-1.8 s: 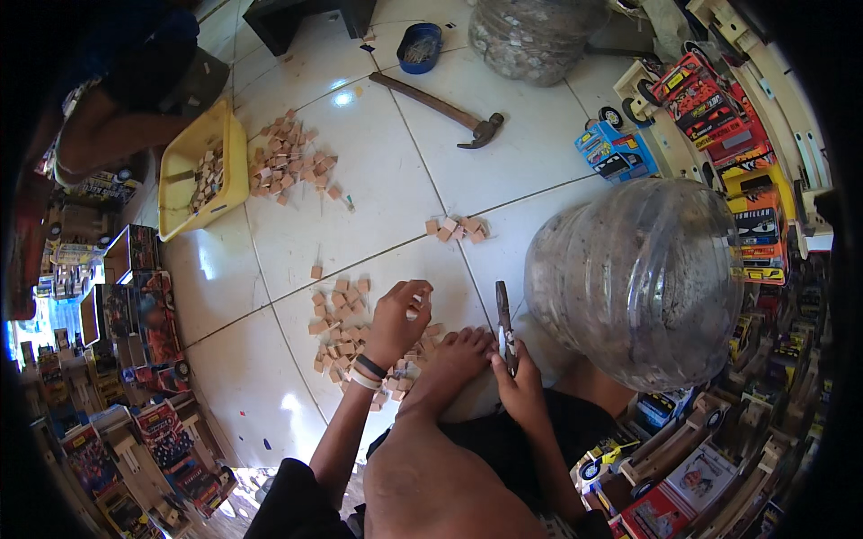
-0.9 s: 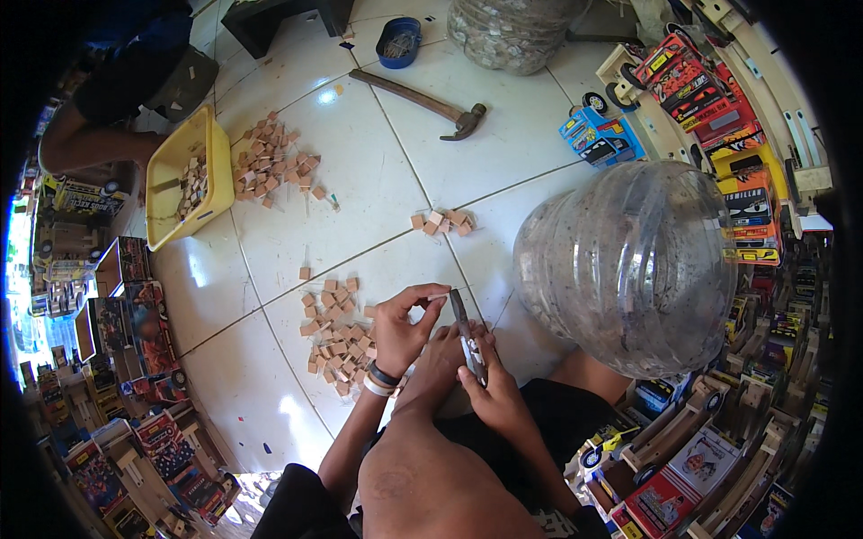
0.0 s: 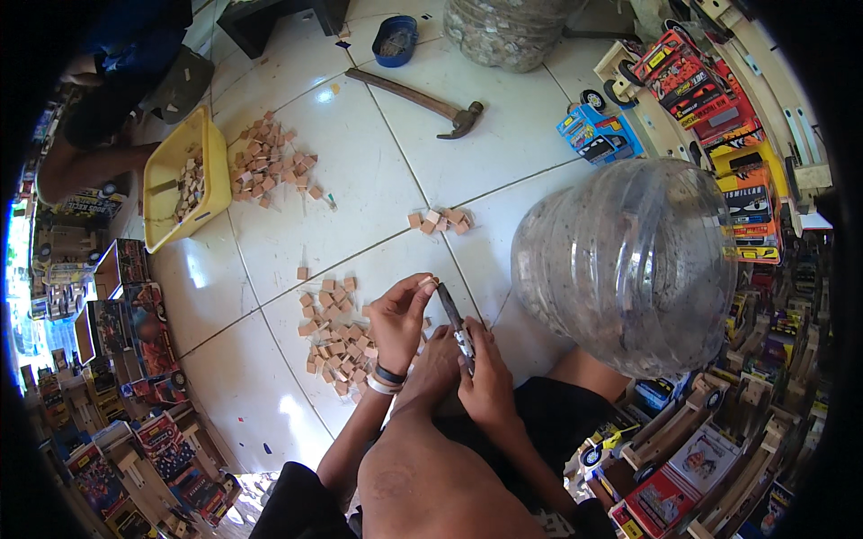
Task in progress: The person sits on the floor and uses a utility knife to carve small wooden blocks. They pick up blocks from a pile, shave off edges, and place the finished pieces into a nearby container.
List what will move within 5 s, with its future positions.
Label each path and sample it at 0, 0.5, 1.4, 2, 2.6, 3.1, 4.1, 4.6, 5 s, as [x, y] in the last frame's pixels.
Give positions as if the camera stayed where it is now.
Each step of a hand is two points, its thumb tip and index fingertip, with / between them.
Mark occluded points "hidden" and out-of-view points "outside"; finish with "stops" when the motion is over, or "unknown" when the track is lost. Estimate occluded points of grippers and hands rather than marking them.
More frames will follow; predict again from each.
metal pliers with white handles: [457, 327] [471, 333] [460, 341] [466, 347] [477, 342] [473, 341] [501, 329] [496, 328] [476, 329]
small wooden block with pin: [427, 282] [417, 283] [418, 291] [432, 282] [431, 280] [448, 295] [444, 276] [443, 236] [443, 236]
small wooden block with pin: [349, 284] [349, 284] [349, 284] [349, 284] [349, 284] [349, 284] [349, 284] [348, 284] [401, 276]
left hand: [428, 287]/[427, 277] [419, 284]/[421, 281] [437, 290]/[436, 275] [445, 282]/[449, 272] [425, 276]/[436, 279] [447, 295]/[455, 296] [443, 281]/[440, 273] [353, 285]/[347, 271] [400, 278]/[397, 266]
right hand: [468, 359]/[475, 315] [475, 365]/[479, 323] [459, 374]/[465, 332] [470, 376]/[443, 350] [470, 372]/[467, 340] [466, 374]/[461, 350] [485, 356]/[489, 344] [482, 356]/[484, 342] [466, 363]/[476, 329]

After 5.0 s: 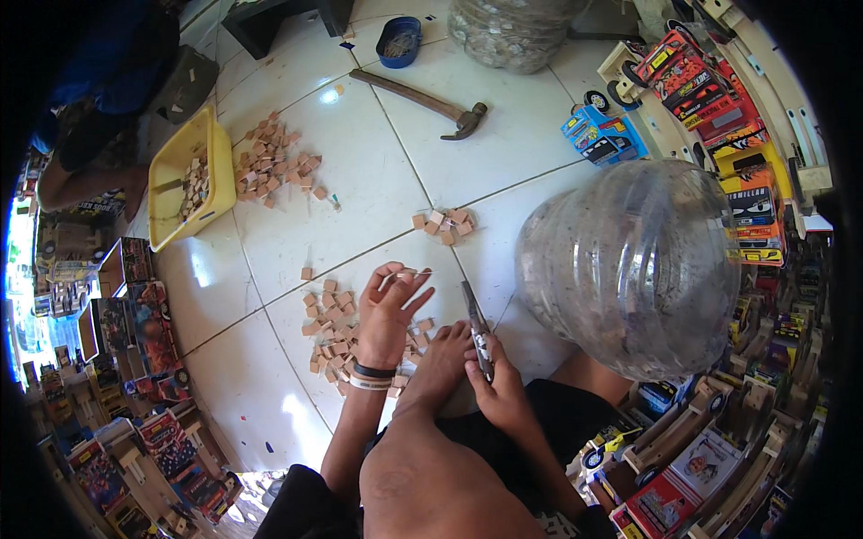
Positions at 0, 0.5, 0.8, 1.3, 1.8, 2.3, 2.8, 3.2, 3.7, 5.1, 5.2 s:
metal pliers with white handles: [479, 330] [467, 329] [467, 328] [468, 328] [462, 323] [474, 321] [468, 333] [455, 338] [464, 336] stops
small wooden block with pin: [405, 276] [427, 284] [430, 285] [431, 285] [432, 285] [405, 274] [423, 282] [415, 284] stops
left hand: [403, 279]/[401, 267] [426, 286]/[424, 277] [428, 286]/[426, 276] [431, 285]/[428, 276] [429, 288]/[433, 277] [406, 277]/[412, 274] [424, 284]/[430, 285] [413, 285]/[421, 284] [433, 292]/[431, 282] stops
right hand: [469, 364]/[479, 330] [459, 361]/[470, 329] [459, 360]/[471, 328] [460, 358]/[471, 326] [464, 359]/[474, 319] [476, 355]/[485, 310] [468, 361]/[473, 318] [450, 369]/[462, 326] [460, 364]/[472, 321] stops

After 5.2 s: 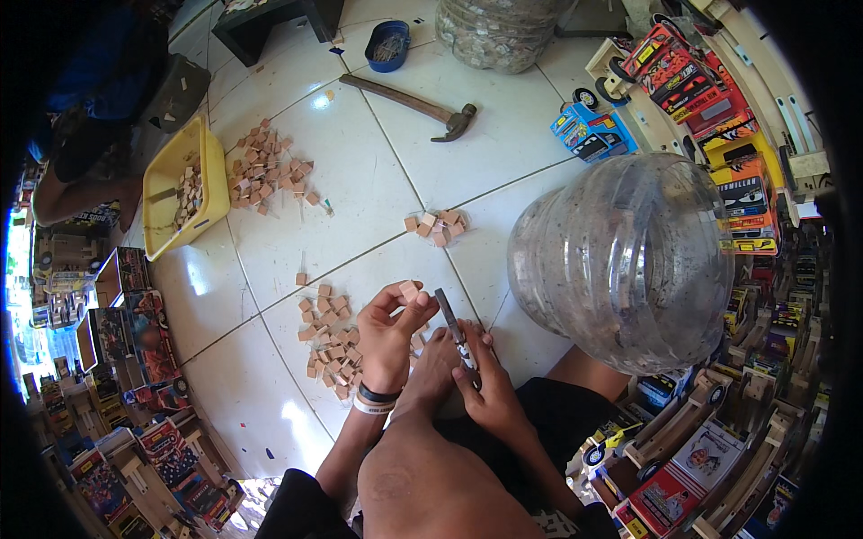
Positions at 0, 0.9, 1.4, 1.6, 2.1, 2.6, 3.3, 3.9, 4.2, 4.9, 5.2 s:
metal pliers with white handles: [457, 337] [466, 364] [490, 352] [483, 353] [476, 355] [476, 353] [486, 344] [501, 338] [491, 330] [474, 334] [470, 334]
small wooden block with pin: [410, 290] [423, 301] [432, 291] [444, 301] [448, 308] [446, 308] [455, 313] [448, 247] stops
small wooden block with pin: [301, 279] [301, 279] [301, 279] [301, 279] [301, 279] [301, 279] [301, 279] [301, 279] [305, 281] [430, 302] [426, 302]
left hand: [423, 297]/[420, 288] [437, 302]/[453, 296] [430, 296]/[438, 291] [446, 306]/[450, 301] [450, 314]/[453, 309] [448, 315]/[453, 309] [456, 312]/[459, 307] [314, 279]/[298, 264] [314, 273]/[309, 263] [431, 310]/[444, 293] [428, 310]/[440, 294]
right hand: [456, 370]/[463, 323] [471, 398]/[455, 391] [481, 382]/[469, 361] [478, 387]/[469, 362] [471, 392]/[458, 367] [472, 396]/[457, 369] [466, 370]/[469, 364] [484, 361]/[486, 341] [475, 359]/[478, 338] [473, 367]/[479, 324] [472, 367]/[476, 326]

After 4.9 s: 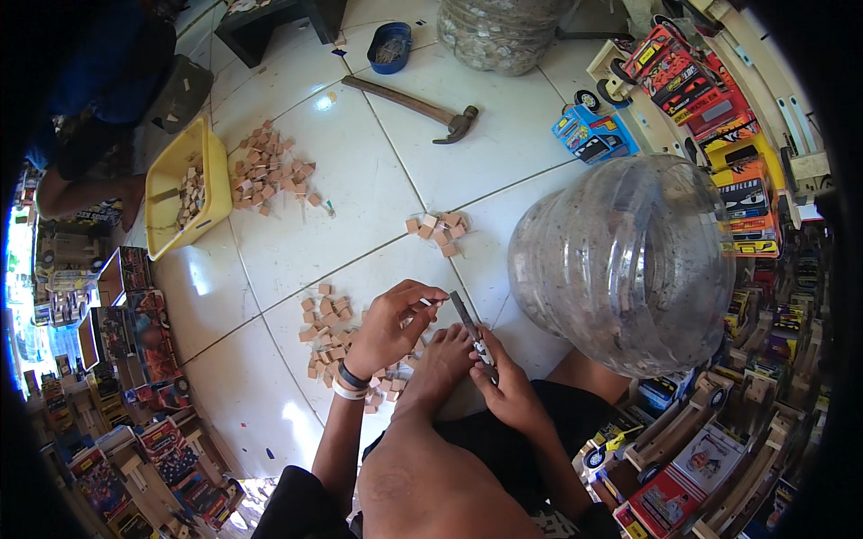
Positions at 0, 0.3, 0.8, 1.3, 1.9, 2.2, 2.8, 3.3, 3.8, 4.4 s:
metal pliers with white handles: [475, 336] [471, 336] [472, 336] [453, 328] [470, 332] [465, 337] [471, 341] [471, 345] [471, 363] [481, 356]
small wooden block with pin: [430, 303] [426, 303] [434, 295] [428, 282] [422, 282] [419, 282] [425, 287] [422, 292] [429, 298] [445, 298]
left hand: [432, 312]/[445, 295] [429, 311]/[441, 296] [437, 304]/[444, 284] [428, 287]/[429, 275] [421, 281]/[426, 282] [419, 282]/[425, 281] [429, 287]/[434, 287] [440, 294]/[438, 278] [447, 302]/[452, 293] [445, 302]/[450, 296]
right hand: [474, 368]/[480, 326] [472, 369]/[477, 328] [464, 370]/[469, 331] [456, 365]/[467, 316] [469, 365]/[475, 320] [461, 368]/[471, 324] [473, 373]/[477, 329] [470, 375]/[475, 328] [475, 392]/[449, 374] [471, 384]/[464, 364]

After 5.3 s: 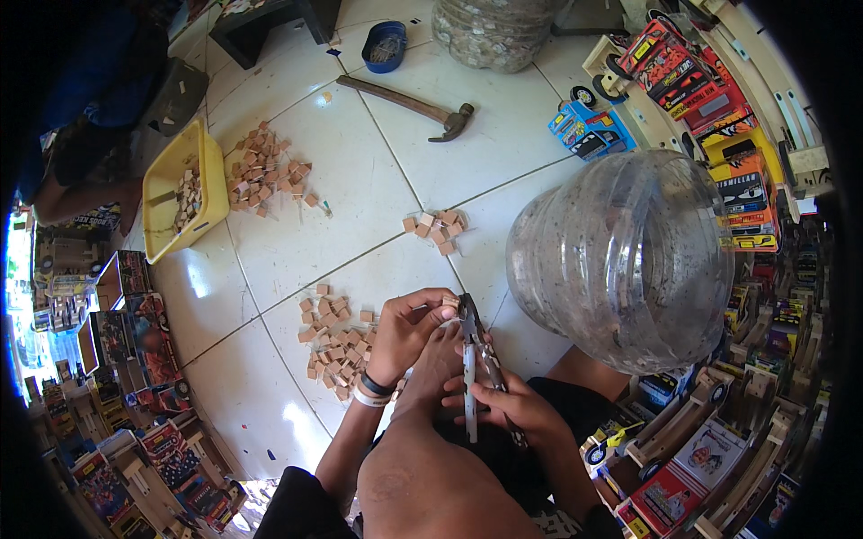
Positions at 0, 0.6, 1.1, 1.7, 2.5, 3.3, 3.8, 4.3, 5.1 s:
metal pliers with white handles: [476, 350] [477, 350] [499, 324] [488, 332] [467, 329] [461, 322] [454, 319] [467, 328] [462, 336]
small wooden block with pin: [449, 303] [448, 303] [444, 294] [410, 244] stops
left hand: [451, 311]/[455, 304] [449, 312]/[452, 304] [442, 304]/[445, 295] [421, 336]/[422, 316] [420, 287]/[426, 279] [429, 291]/[422, 290] [425, 283]/[420, 279] [418, 277]/[423, 277] [423, 282]/[425, 285]
right hand: [471, 386]/[458, 364] [467, 390]/[454, 371] [479, 346]/[481, 338] [475, 357]/[479, 342] [460, 361]/[468, 328] [469, 350]/[478, 322] [462, 352]/[469, 309] [470, 358]/[476, 310] [459, 364]/[470, 318]

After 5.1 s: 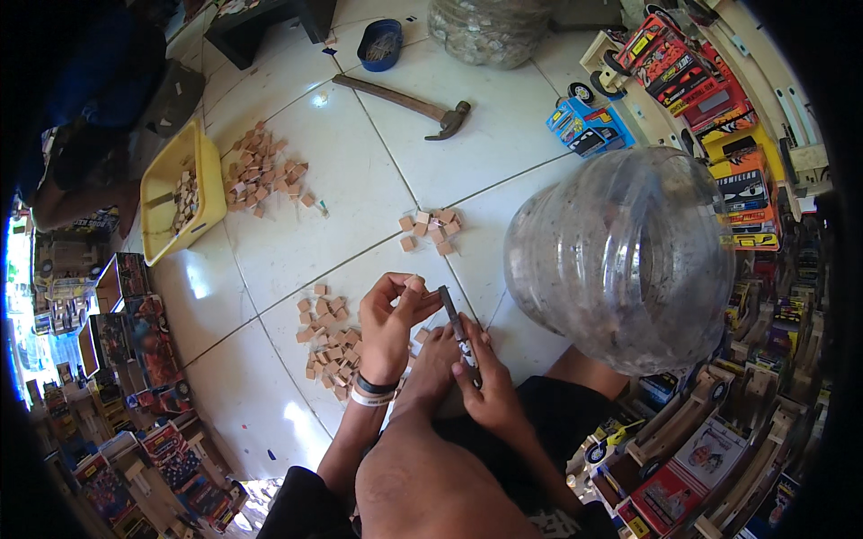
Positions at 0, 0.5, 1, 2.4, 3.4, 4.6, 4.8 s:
small wooden block with pin: [415, 282] [420, 281] [417, 284] [445, 297] [451, 309] [400, 236] [400, 236]
small wooden block with pin: hidden hidden hidden [364, 316] [364, 316] [365, 312] [392, 299]
left hand: [420, 282]/[422, 284] [423, 283]/[424, 282] [421, 282]/[425, 283] [447, 298]/[451, 296] [453, 309]/[457, 304] [371, 314]/[370, 306] [393, 306]/[398, 290]
right hand: [457, 364]/[467, 318] [459, 363]/[472, 317] [459, 365]/[468, 318] [464, 379]/[458, 350] [451, 384]/[453, 380] [466, 365]/[475, 339] [462, 367]/[471, 334]

